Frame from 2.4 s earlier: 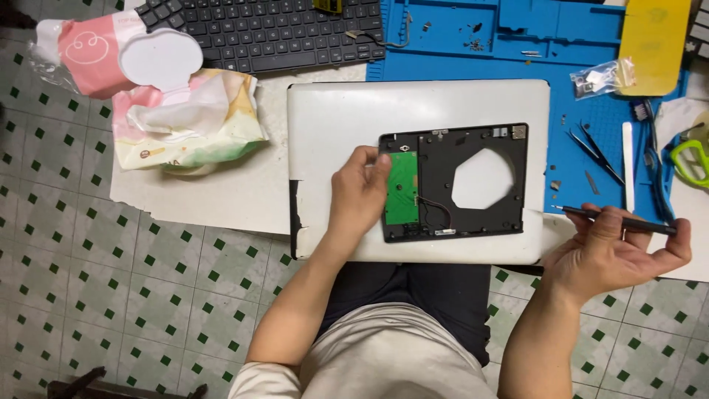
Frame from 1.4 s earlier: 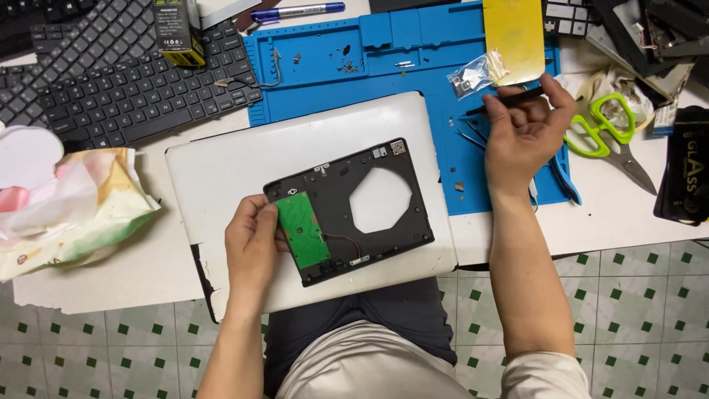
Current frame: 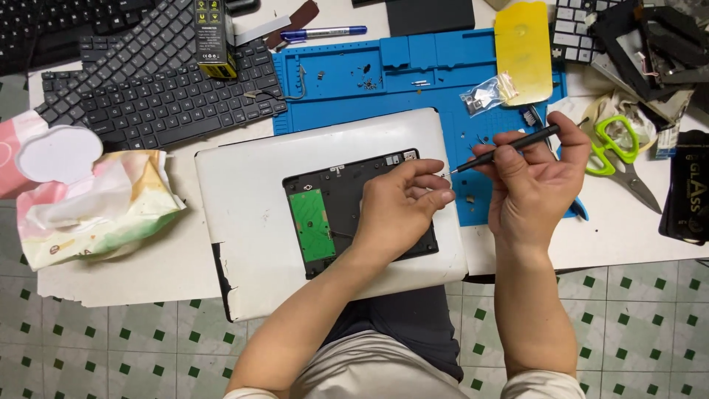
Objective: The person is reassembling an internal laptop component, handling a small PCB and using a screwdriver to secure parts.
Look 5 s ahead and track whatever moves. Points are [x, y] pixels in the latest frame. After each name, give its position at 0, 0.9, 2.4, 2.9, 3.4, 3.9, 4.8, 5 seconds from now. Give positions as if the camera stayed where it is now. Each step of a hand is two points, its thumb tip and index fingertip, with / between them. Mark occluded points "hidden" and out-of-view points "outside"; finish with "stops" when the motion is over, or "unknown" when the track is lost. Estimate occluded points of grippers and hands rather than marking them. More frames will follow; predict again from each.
black precision screwdriver: [508, 149] [505, 252] [409, 315] [393, 278] [405, 261] [419, 244] stops
left hand: [452, 194]/[443, 168] [429, 225]/[445, 216] [350, 290]/[354, 287] [280, 268]/[288, 261] [278, 249]/[288, 241] [284, 238]/[289, 231] stops
right hand: [504, 145]/[550, 120] [490, 252]/[571, 274] [407, 308]/[448, 340] [388, 269]/[423, 286] [404, 258]/[439, 266] [418, 242]/[454, 247] [421, 240]/[458, 244] [420, 240]/[457, 242]

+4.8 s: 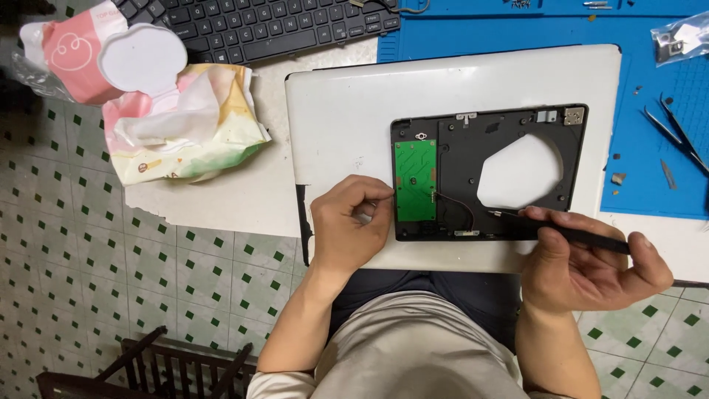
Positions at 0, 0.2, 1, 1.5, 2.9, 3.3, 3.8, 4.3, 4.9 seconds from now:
black precision screwdriver: [563, 232] [561, 232] [564, 233] [565, 234] [565, 227] [566, 225] [565, 224] [546, 231] [477, 239]
left hand: [383, 197]/[392, 197] [386, 195]/[394, 193] [388, 196]/[396, 187] [385, 190]/[401, 182] [397, 189]/[393, 181] [400, 189]/[396, 179] [388, 188]/[396, 184] [398, 190]/[398, 180] [404, 206]/[399, 202]
right hand: [558, 228]/[629, 250] [558, 228]/[630, 248] [558, 228]/[632, 247] [557, 233]/[632, 248] [562, 218]/[631, 238] [565, 216]/[635, 237] [563, 212]/[633, 237] [542, 221]/[611, 244] [463, 233]/[522, 254]

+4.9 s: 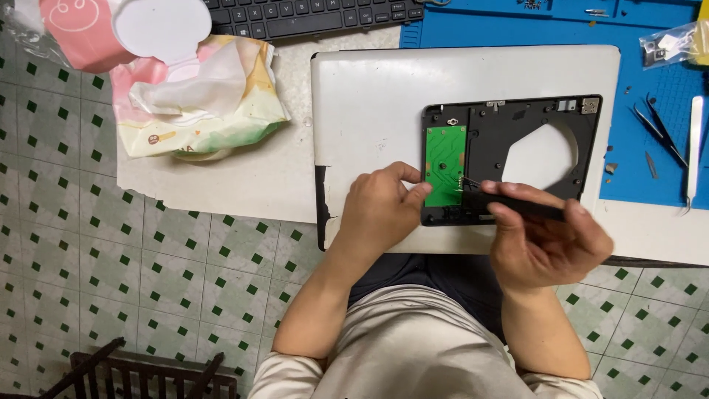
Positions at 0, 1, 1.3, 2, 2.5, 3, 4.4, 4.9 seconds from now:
black precision screwdriver: [521, 205] [473, 203] [472, 202] [471, 201] [475, 199] [477, 199] [482, 195] [487, 192]
left hand: [426, 187]/[418, 184] [420, 186]/[416, 185] [419, 185]/[417, 185] [419, 182]/[416, 186] [414, 176]/[416, 187] [421, 186]/[418, 185] [420, 187]/[414, 171] [428, 183]/[431, 174]
right hand: [500, 204]/[574, 212] [456, 199]/[513, 206] [455, 197]/[511, 203] [453, 199]/[512, 206] [461, 197]/[522, 206] [462, 195]/[525, 205] [466, 194]/[528, 202] [469, 190]/[536, 195]

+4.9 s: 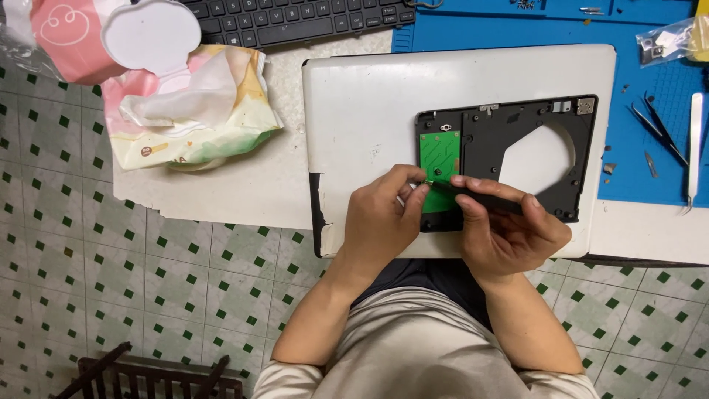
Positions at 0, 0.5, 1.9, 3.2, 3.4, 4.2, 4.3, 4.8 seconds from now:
black plastic housing with green circuit board: [497, 164] [498, 164] [504, 162] [513, 161] [512, 161] [516, 164] [515, 163] [510, 166]
black precision screwdriver: [480, 197] [488, 198] [516, 194] [523, 193] stops
left hand: [422, 188]/[424, 178] [418, 187]/[419, 185] [422, 181]/[421, 184] [424, 177]/[419, 158] [432, 173]/[416, 157] [433, 171]/[426, 157] [435, 172]/[426, 157] [428, 183]/[443, 180]
right hand: [462, 195]/[529, 201] [473, 196]/[543, 203] [503, 195]/[574, 197] [514, 191]/[581, 192] [513, 191]/[583, 193] [513, 184]/[583, 187] [515, 184]/[583, 186] [518, 186]/[587, 178]

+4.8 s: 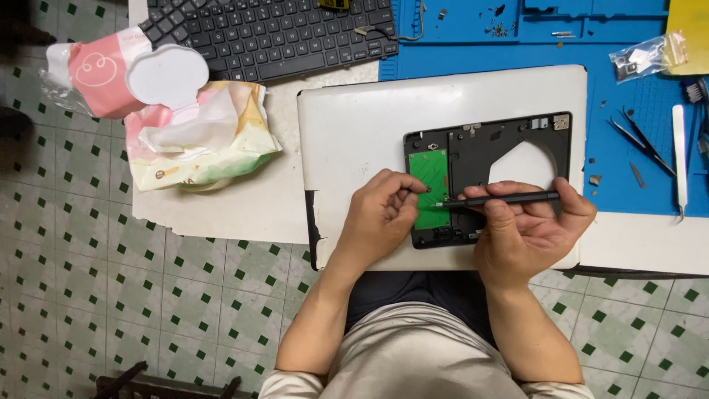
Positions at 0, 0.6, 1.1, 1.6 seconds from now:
black precision screwdriver: [500, 199] [467, 217] [460, 219] [458, 218]
right hand: [492, 197]/[555, 188] [448, 212]/[514, 220] [446, 218]/[500, 225] [445, 216]/[499, 220]

